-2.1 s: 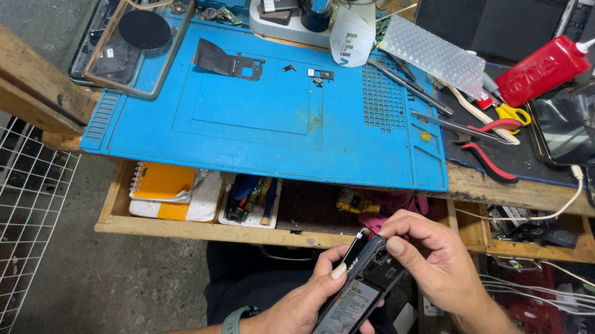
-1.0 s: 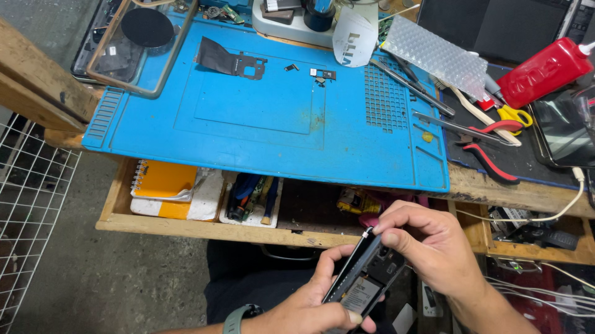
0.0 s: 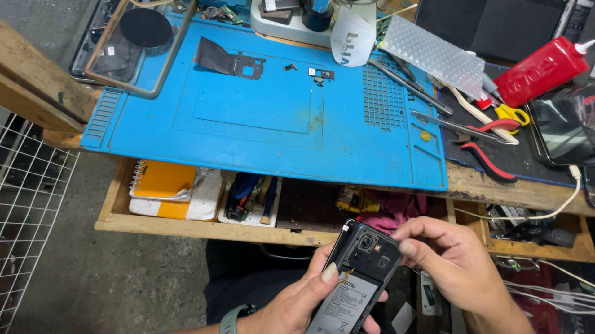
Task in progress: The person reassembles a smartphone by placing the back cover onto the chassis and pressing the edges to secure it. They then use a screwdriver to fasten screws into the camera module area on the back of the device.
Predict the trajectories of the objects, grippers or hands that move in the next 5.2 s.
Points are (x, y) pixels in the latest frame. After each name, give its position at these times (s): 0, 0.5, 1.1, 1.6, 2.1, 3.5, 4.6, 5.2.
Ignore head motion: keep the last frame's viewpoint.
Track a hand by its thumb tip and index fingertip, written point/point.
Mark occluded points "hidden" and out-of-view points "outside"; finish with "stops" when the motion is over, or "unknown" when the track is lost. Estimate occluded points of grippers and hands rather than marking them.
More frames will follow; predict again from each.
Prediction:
black smartphone with exposed battery: (356, 280) (361, 282) (358, 279) (353, 279) (341, 261) (349, 266) (356, 258) (400, 52)
left hand: (329, 263)/(355, 242) (356, 310)/(358, 248) (352, 317)/(337, 242) (351, 310)/(340, 236) (290, 243)/(342, 216) (318, 242)/(349, 221) (320, 233)/(359, 198) (406, 35)/(394, 27)
right hand: (405, 244)/(398, 242) (403, 249)/(397, 222) (391, 251)/(387, 246) (371, 272)/(377, 254) (402, 221)/(384, 231) (399, 225)/(390, 215) (426, 203)/(411, 191) (381, 146)/(414, 105)

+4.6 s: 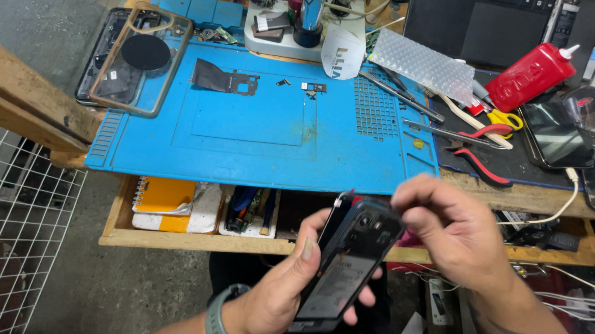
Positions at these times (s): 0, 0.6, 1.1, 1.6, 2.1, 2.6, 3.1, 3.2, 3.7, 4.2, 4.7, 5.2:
black smartphone with exposed battery: (346, 264) (381, 66) (376, 72) (366, 73) (368, 71) (374, 78) (381, 77) (382, 79) (382, 77) (381, 79) (391, 78) (396, 111)
left hand: (308, 240)/(349, 206) (383, 51)/(377, 42) (398, 63)/(380, 61) (393, 75)/(365, 56) (401, 92)/(364, 53) (405, 111)/(365, 45) (409, 122)/(365, 41) (409, 126)/(367, 43) (415, 124)/(368, 43) (415, 125)/(370, 42) (416, 110)/(387, 63) (410, 67)/(383, 134)
right hand: (412, 208)/(399, 197) (369, 154)/(397, 115) (388, 143)/(399, 138) (386, 139)/(408, 151) (389, 119)/(404, 122) (399, 95)/(413, 102) (404, 77)/(423, 85) (406, 68)/(427, 81) (406, 122)/(423, 90) (397, 131)/(417, 90) (392, 175)/(454, 122) (373, 162)/(405, 137)

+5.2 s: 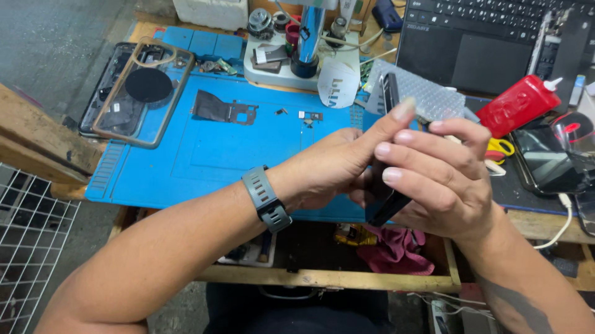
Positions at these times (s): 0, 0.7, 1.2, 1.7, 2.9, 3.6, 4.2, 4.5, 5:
black smartphone with exposed battery: (389, 148) (396, 124) (393, 114) (396, 114) (409, 122) (397, 110) (353, 95) stops
left hand: (400, 107)/(377, 168) (382, 199)/(401, 98) (378, 191)/(384, 113) (381, 187)/(382, 111) (390, 179)/(375, 103) (381, 168)/(368, 93) (378, 124)/(356, 95) (370, 105)/(350, 93) (374, 113)/(349, 91)
right hand: (368, 197)/(397, 177) (389, 163)/(417, 68) (407, 152)/(411, 45) (407, 147)/(408, 42) (447, 133)/(440, 120) (394, 143)/(394, 147) (362, 160)/(378, 168) (358, 155)/(376, 166) (365, 132)/(379, 144)

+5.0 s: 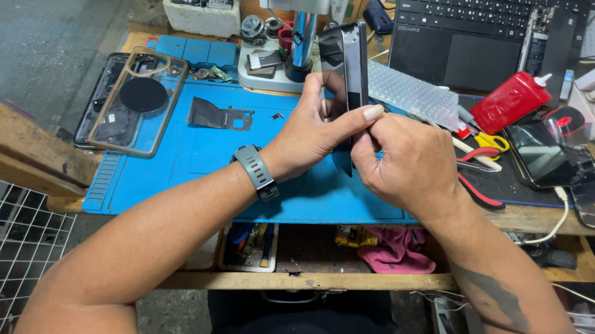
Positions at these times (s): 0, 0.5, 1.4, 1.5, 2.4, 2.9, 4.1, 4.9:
black smartphone with exposed battery: (346, 94) (352, 107) (361, 168) (360, 171) (367, 165) (374, 150) (383, 156) (358, 149)
left hand: (369, 111)/(344, 90) (360, 117)/(359, 104) (364, 187)/(379, 170) (362, 194)/(373, 183) (346, 155)/(413, 158) (352, 149)/(398, 128) (374, 192)/(377, 171) (348, 177)/(349, 159)
right hand: (361, 130)/(376, 141) (377, 125)/(395, 78) (381, 173)/(376, 141) (379, 178)/(378, 150) (373, 204)/(385, 185) (367, 231)/(376, 138) (408, 144)/(391, 96) (387, 140)/(381, 97)

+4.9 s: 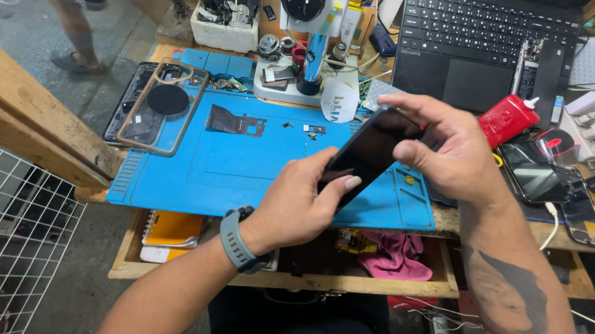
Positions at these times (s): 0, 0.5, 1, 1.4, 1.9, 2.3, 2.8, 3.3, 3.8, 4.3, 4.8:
black smartphone with exposed battery: (365, 158) (336, 155) (336, 159) (328, 145) (324, 146) (324, 146) (397, 143) (330, 180) (326, 182) (318, 166) (322, 177)
left hand: (355, 182)/(357, 167) (332, 167)/(346, 140) (327, 168)/(343, 140) (316, 147)/(333, 130) (286, 135)/(323, 129) (287, 136)/(324, 126) (354, 176)/(317, 132) (376, 330)/(376, 270) (323, 202)/(330, 172) (337, 152)/(351, 138) (330, 215)/(328, 154)
right hand: (392, 150)/(387, 112) (393, 184)/(398, 122) (358, 211)/(376, 160) (363, 191)/(368, 142) (359, 183)/(359, 145) (359, 185)/(361, 146) (396, 182)/(402, 165) (371, 195)/(353, 172) (355, 227)/(341, 196) (380, 242)/(394, 217) (436, 191)/(448, 175)

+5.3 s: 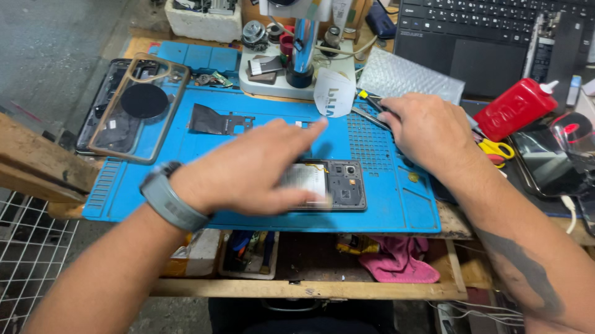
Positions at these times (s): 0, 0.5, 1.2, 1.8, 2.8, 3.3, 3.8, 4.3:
black screwdriver with yellow cap: (377, 103) (384, 88) (337, 96) (339, 98) (338, 102) (341, 101) (353, 96) (356, 93)
bubble wrap sheet: (412, 78) (386, 80) stops
left hand: (319, 192)/(322, 126) (294, 124)/(301, 112) (294, 130)/(292, 124) (296, 126)/(291, 122) (307, 136)/(310, 128) (308, 137)/(310, 131) (262, 98)/(262, 94) (238, 126)/(234, 108)
right hand: (385, 118)/(385, 110) (386, 101)/(389, 88) (333, 108)/(343, 63) (337, 109)/(345, 66) (336, 115)/(344, 73) (339, 114)/(349, 72) (347, 104)/(364, 72) (354, 98)/(374, 74)

